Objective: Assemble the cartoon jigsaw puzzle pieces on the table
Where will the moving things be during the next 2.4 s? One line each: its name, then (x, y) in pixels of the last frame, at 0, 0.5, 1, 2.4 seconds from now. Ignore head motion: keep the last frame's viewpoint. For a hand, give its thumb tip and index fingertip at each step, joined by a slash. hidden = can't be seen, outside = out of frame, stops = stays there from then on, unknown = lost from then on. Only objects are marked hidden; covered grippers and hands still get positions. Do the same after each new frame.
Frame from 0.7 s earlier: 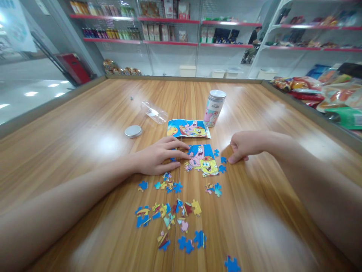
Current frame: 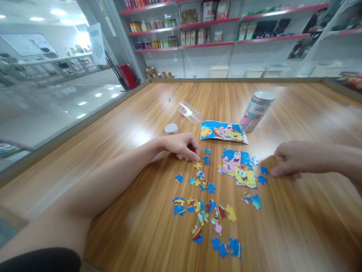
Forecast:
left hand: (201, 163)/(193, 163) (195, 167)/(186, 160) (204, 142)/(191, 144) (195, 165)/(182, 166)
right hand: (274, 172)/(293, 176) (273, 171)/(289, 175) (274, 172)/(291, 173) (289, 189)/(300, 206)

